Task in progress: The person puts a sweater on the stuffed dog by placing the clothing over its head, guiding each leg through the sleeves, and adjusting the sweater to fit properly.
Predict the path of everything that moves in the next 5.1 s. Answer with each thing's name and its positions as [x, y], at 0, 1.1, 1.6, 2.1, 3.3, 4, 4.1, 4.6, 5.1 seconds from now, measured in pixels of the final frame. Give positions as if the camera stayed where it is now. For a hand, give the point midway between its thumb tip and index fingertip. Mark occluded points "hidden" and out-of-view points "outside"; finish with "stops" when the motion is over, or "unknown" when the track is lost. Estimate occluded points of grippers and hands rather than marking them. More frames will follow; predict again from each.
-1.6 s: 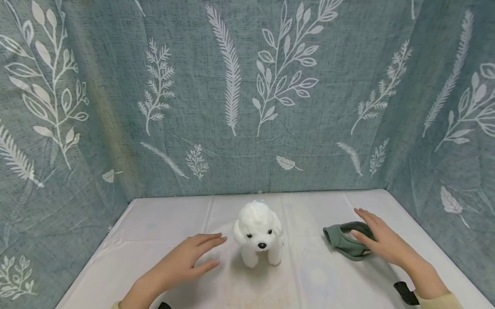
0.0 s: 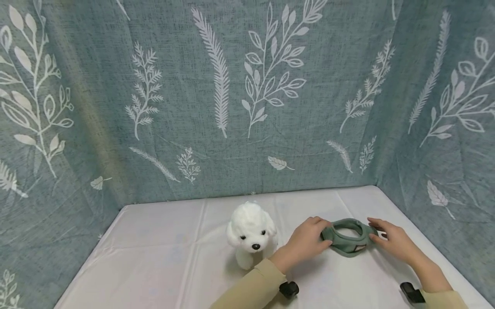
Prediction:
small green sweater: [350, 237] [346, 236] [341, 229] [313, 220] [247, 215] [248, 221] stops
left hand: [320, 231] [313, 227] [309, 220] [280, 208] [214, 204] [214, 214] [214, 215] [211, 210] [220, 241]
right hand: [353, 225] [353, 227] [349, 215] [325, 204] [260, 193] [260, 202] [260, 204] [266, 203] [267, 230]

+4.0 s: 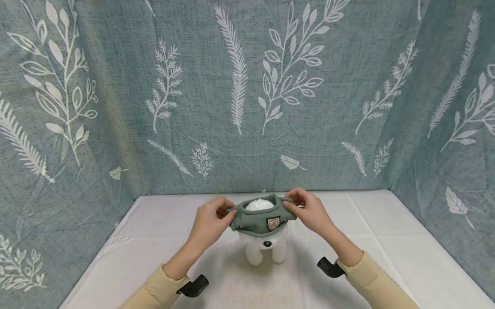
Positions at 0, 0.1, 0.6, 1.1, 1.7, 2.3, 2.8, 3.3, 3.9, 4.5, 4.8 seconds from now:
small green sweater: [261, 217] [261, 217] [262, 217] [261, 218] [260, 216] [261, 221] [261, 227] [262, 230] stops
left hand: [228, 208] [227, 210] [224, 205] [233, 235] [239, 230] [238, 234] [238, 235] [234, 235] [235, 235] [221, 205] [248, 210]
right hand: [273, 200] [273, 201] [279, 200] [280, 227] [271, 226] [271, 227] [274, 238] [277, 242] [274, 239] [283, 211] [264, 207]

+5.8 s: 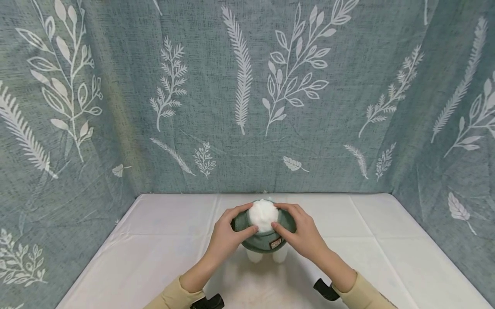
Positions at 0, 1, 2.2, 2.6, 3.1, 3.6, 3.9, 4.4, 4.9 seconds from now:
small green sweater: [265, 237] [266, 240] [272, 238] [270, 239] [272, 240] [269, 246] [269, 248] [268, 251] [269, 253]
right hand: [263, 212] [267, 216] [267, 246] [264, 245] [267, 253] [265, 260] [264, 262] [263, 266] [261, 268]

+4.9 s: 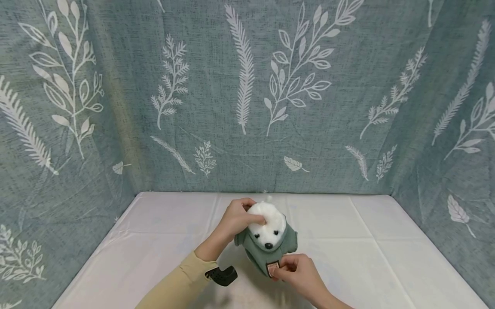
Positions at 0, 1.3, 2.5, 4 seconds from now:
right hand: [261, 268] [276, 236] [279, 225] [266, 204]

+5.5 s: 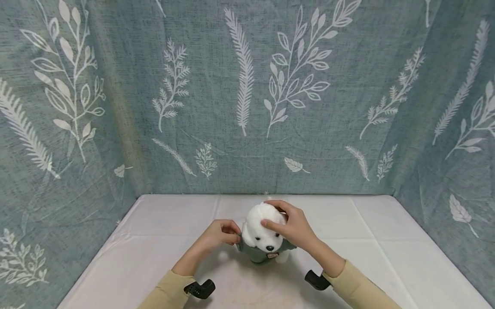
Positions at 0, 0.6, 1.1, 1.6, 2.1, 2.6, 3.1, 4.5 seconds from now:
small green sweater: [263, 252] [264, 252] [264, 250] [263, 248] [264, 248] [265, 249] [277, 256] [257, 236]
white stuffed dog: [265, 234] [265, 231] [265, 231] [265, 231] [266, 231] [267, 232] [278, 242] [264, 245]
left hand: [231, 235] [231, 231] [233, 233] [229, 228] [240, 218] [244, 217] [247, 217] [239, 213]
right hand: [253, 210] [273, 206] [281, 224] [283, 224] [271, 222] [269, 222] [272, 216] [261, 224]

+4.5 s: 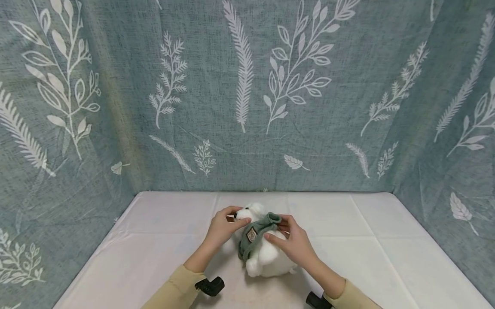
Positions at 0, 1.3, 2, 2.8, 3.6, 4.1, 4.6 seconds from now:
small green sweater: [256, 234] [266, 227] [268, 231] [264, 243] [266, 238] [265, 241] [265, 244]
left hand: [238, 212] [255, 233] [263, 246] [240, 240] [251, 233] [255, 240] [255, 244]
right hand: [260, 222] [270, 235] [267, 239] [271, 254] [271, 230] [264, 232] [263, 240]

